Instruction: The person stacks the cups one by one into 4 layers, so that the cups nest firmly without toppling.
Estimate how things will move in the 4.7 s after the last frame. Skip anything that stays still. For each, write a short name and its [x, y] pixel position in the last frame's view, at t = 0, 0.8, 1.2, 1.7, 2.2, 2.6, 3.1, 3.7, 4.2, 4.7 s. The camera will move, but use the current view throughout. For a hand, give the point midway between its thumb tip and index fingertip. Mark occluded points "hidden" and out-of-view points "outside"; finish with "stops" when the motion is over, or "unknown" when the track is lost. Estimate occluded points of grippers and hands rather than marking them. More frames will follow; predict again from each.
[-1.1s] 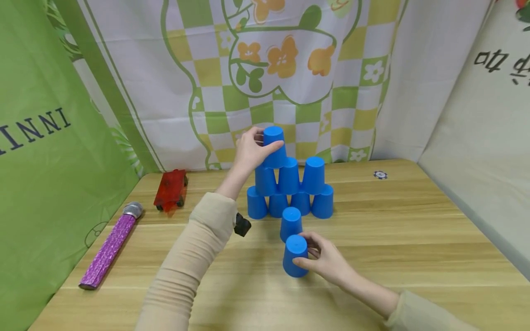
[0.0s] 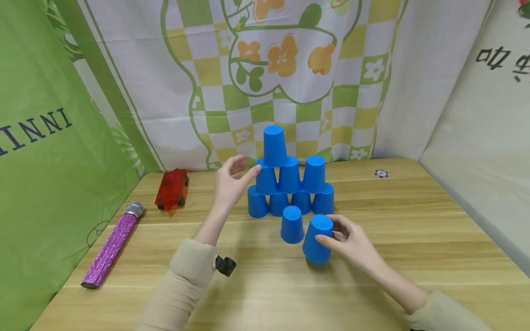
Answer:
blue plastic cup: [318, 239] [357, 185] [349, 157] [321, 136] [304, 142] stops
blue plastic cup: [292, 224] [292, 224] [292, 224] [292, 224] [293, 225] [292, 224] [291, 225] [291, 224] [290, 222] [275, 202]
left hand: [257, 161] [267, 193] [279, 202] [291, 207] [295, 213] [295, 215] [295, 215] [292, 213] [291, 209] [277, 192]
right hand: [323, 225] [366, 175] [356, 146] [325, 124] [308, 131] [306, 134] [306, 135] [310, 140] [333, 153] [336, 177]

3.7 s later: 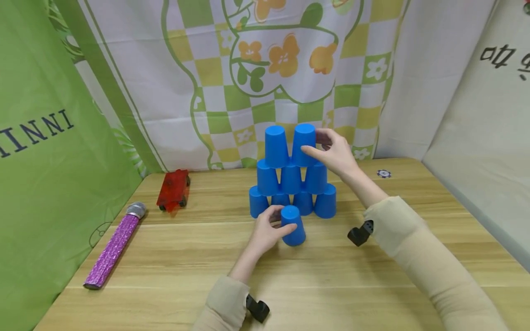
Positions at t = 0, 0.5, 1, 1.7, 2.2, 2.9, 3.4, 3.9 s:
blue plastic cup: [292, 225] [292, 223] [276, 203] [262, 141] [278, 111] [289, 107] stops
left hand: [294, 214] [293, 210] [279, 193] [263, 129] [280, 100] [292, 95] [291, 98] [289, 98]
right hand: [312, 140] [335, 154] [338, 177] [331, 191] stops

